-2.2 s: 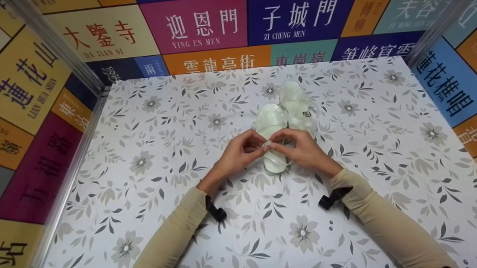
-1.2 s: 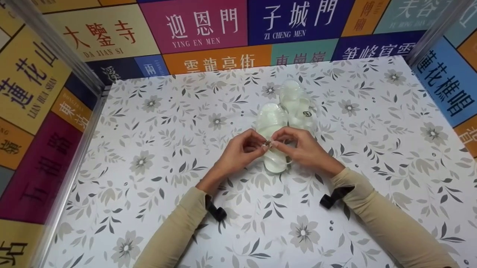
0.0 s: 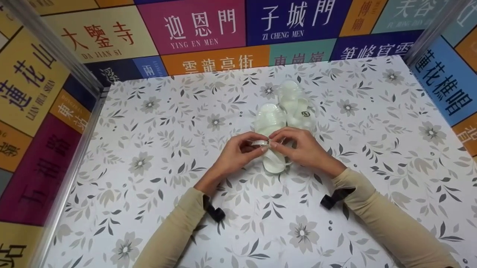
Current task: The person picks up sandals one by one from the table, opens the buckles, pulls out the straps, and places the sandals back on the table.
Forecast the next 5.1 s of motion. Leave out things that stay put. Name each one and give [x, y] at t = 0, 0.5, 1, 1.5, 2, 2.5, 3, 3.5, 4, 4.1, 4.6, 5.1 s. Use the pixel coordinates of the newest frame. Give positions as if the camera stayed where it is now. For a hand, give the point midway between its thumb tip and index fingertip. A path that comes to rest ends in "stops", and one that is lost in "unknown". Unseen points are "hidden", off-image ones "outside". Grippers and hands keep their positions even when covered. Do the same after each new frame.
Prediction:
right hand: [275, 142] [274, 142] [274, 143] [276, 143] [274, 142] [274, 142] [275, 144] [277, 144] [281, 141] [281, 140] [281, 131] [301, 135]

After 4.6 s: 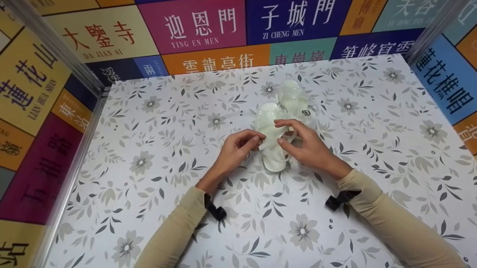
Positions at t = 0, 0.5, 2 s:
pale green buckled sandal: [272, 136] [272, 136] [262, 118]
left hand: [267, 135] [265, 135] [257, 122]
right hand: [282, 130] [302, 134] [277, 122]

